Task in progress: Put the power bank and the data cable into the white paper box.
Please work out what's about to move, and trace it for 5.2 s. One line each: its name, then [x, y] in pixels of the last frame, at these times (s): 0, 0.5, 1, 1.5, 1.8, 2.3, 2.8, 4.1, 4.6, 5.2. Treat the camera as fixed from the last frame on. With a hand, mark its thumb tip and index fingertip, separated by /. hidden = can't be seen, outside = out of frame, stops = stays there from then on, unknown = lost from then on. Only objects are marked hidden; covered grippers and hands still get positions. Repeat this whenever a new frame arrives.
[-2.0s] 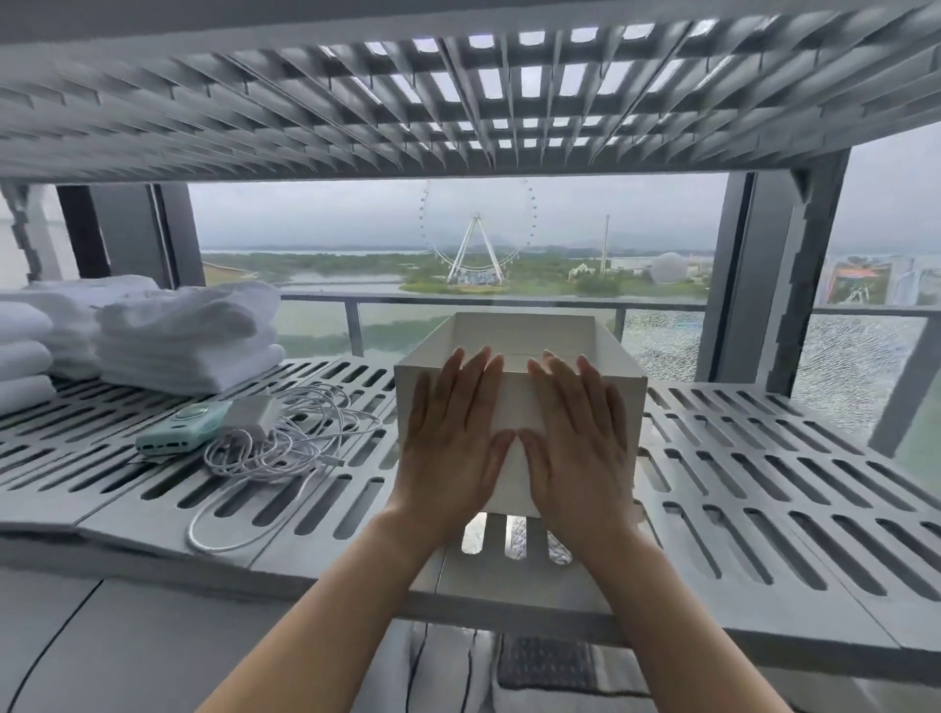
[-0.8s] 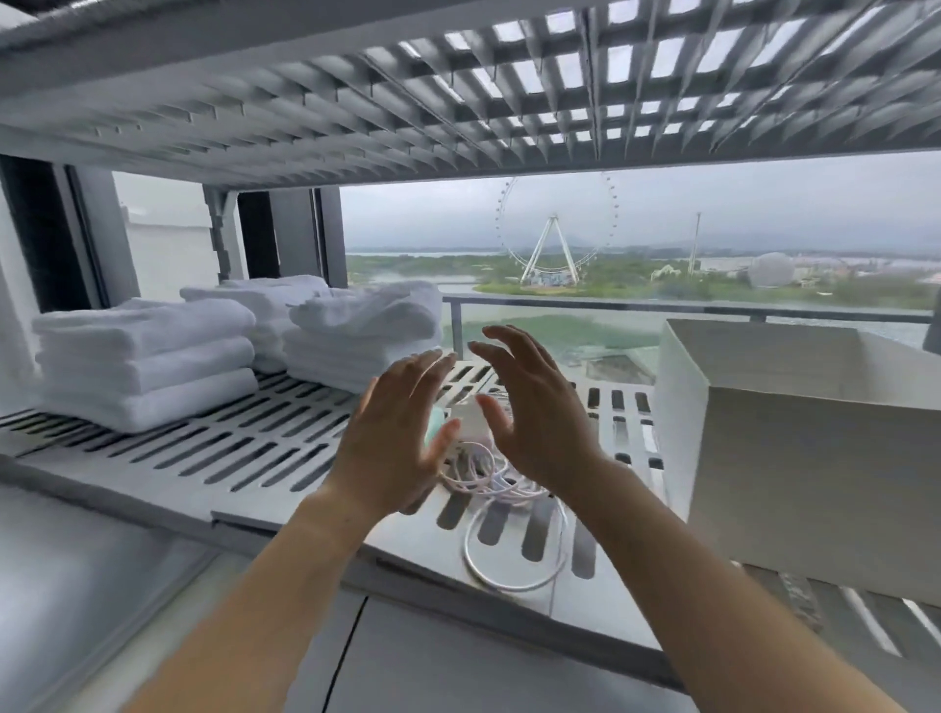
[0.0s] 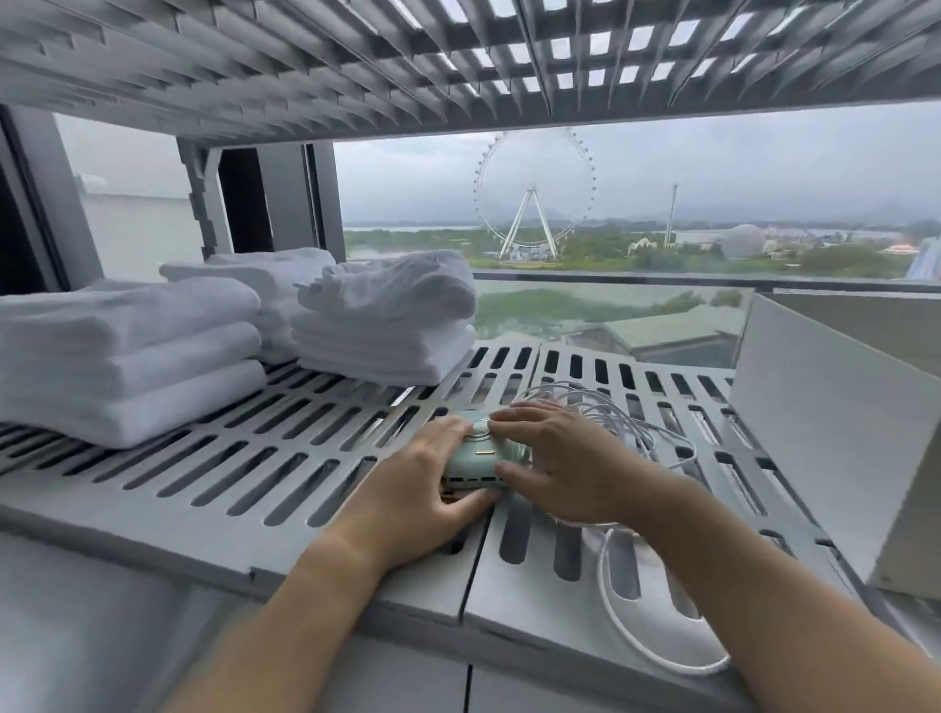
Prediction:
white paper box: [853, 434] [853, 434] [853, 434] [853, 434] [853, 434] [853, 434] [853, 434] outside outside outside
mint green power bank: [478, 453] [486, 449] [484, 434] [602, 350] [818, 303] outside outside outside outside outside
left hand: [498, 488]/[476, 409] [489, 466]/[489, 410] [504, 456]/[490, 402] [569, 381]/[595, 313] [755, 332]/[806, 257] outside outside outside outside outside
right hand: [489, 461]/[481, 425] [496, 470]/[473, 423] [494, 452]/[482, 410] [609, 372]/[604, 316] [823, 326]/[825, 263] outside outside outside outside outside

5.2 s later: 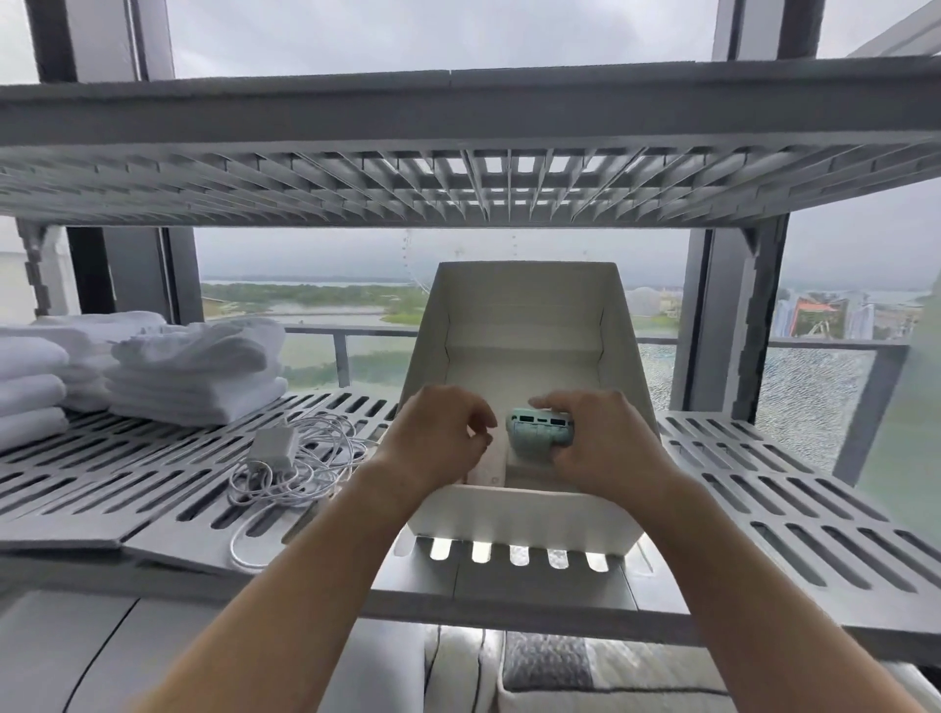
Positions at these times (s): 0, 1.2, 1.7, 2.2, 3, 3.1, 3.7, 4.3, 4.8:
white paper box: [526, 404] [523, 455] stops
white data cable with charger plug: [294, 468] [294, 468] [294, 468] [294, 468] [281, 466] [277, 467] [281, 465] [283, 463] [269, 412]
left hand: [488, 430]/[499, 423] [490, 382]/[499, 382] [485, 360]/[490, 357] [323, 374]/[328, 362] [284, 477]/[295, 423] [270, 489]/[289, 428] [268, 490]/[296, 439] [280, 479]/[296, 437] [260, 432]/[275, 377]
right hand: [547, 445]/[529, 413] [540, 435]/[528, 434] [502, 379]/[507, 361] [340, 366]/[344, 348] [282, 463]/[307, 423] [283, 474]/[310, 427] [292, 481]/[293, 435] [291, 492]/[301, 450] [294, 432]/[290, 393]

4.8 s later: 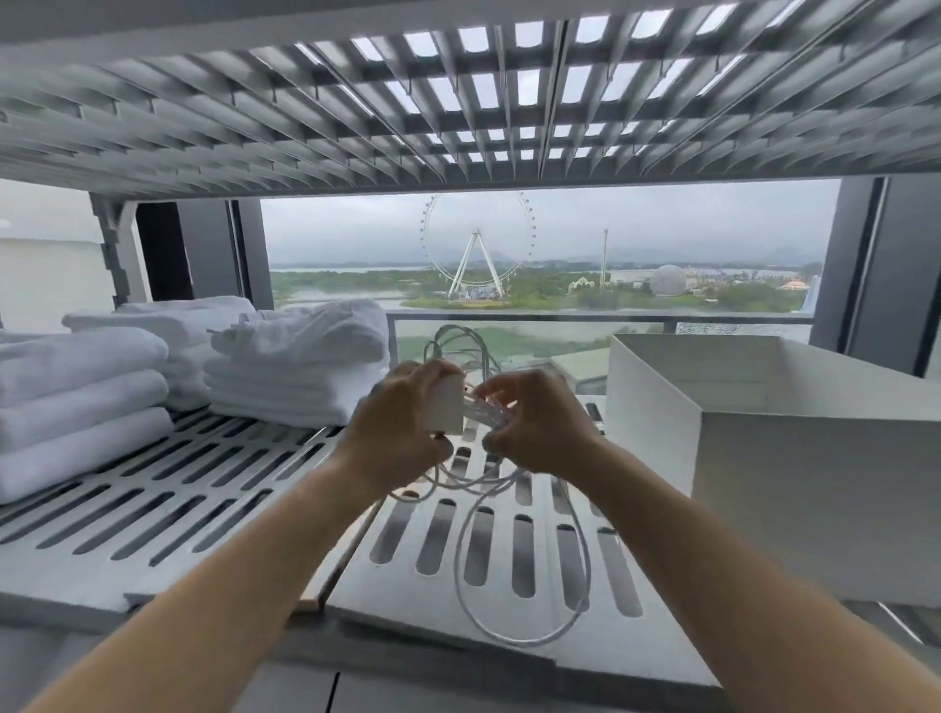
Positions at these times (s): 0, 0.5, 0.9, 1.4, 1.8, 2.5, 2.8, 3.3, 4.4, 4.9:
white data cable with charger plug: [468, 419] [609, 299] [783, 307] [778, 402] [809, 415] [867, 397] [836, 399] [809, 406] hidden hidden
left hand: [448, 443]/[460, 372] [583, 338]/[589, 251] [760, 337]/[759, 264] [783, 417]/[745, 363] [788, 371]/[763, 344] [910, 393]/[876, 387] [823, 365]/[826, 361] [769, 414]/[791, 421] [839, 467]/[793, 416] [807, 538]/[833, 405]
right hand: [488, 443]/[472, 392] [624, 322]/[602, 265] [789, 333]/[766, 285] [766, 408]/[743, 380] [782, 338]/[769, 321] [900, 396]/[877, 403] [827, 352]/[827, 356] [850, 425]/[825, 419] [842, 496]/[862, 423] [840, 523]/[886, 431]

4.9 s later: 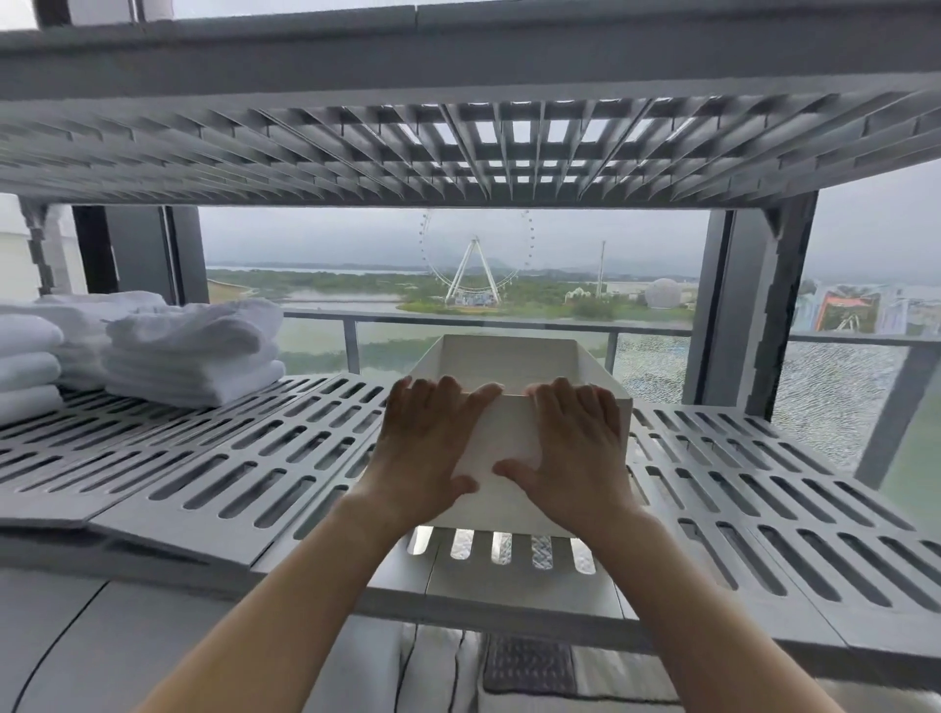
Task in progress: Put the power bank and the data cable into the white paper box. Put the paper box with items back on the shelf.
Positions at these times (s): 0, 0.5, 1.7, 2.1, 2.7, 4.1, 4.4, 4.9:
white paper box: [507, 434] [503, 432] [68, 571] outside hidden hidden hidden hidden
left hand: [476, 489]/[491, 388] [487, 487]/[485, 395] outside unknown
right hand: [496, 477]/[537, 409] [493, 494]/[535, 413] outside unknown

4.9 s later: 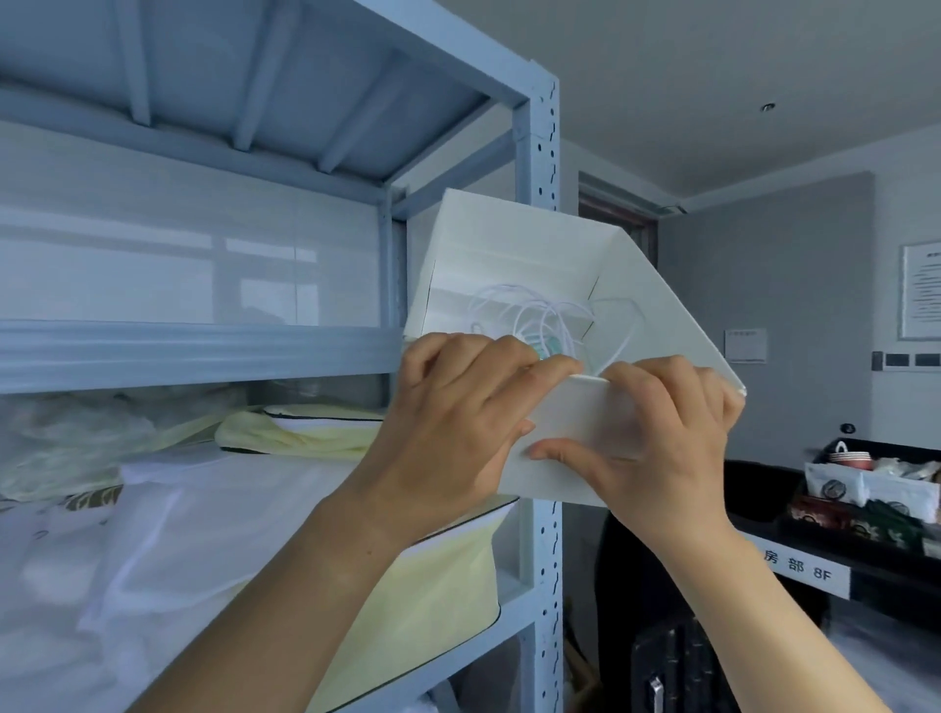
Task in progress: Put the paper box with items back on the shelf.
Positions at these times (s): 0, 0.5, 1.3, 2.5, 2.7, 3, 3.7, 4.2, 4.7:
white paper box: [556, 350] [504, 330] [487, 296] [446, 263] [438, 261] [415, 267] [396, 275] [408, 274] [438, 282]
white data cable with charger plug: [532, 323] [486, 304] [466, 269] hidden hidden hidden hidden hidden hidden
left hand: [523, 409]/[558, 351] [479, 381]/[509, 323] [463, 348]/[501, 279] [426, 330]/[436, 276] [400, 339]/[424, 280] [388, 319]/[407, 278] [389, 314]/[401, 282] [407, 271]/[406, 223] [433, 288]/[442, 252]
right hand: [530, 436]/[605, 369] [485, 404]/[546, 335] [487, 341]/[529, 275] [442, 319]/[450, 264] [437, 315]/[441, 266] [420, 311]/[420, 269] [403, 294]/[411, 260] [412, 267]/[424, 227] [436, 279]/[451, 240]

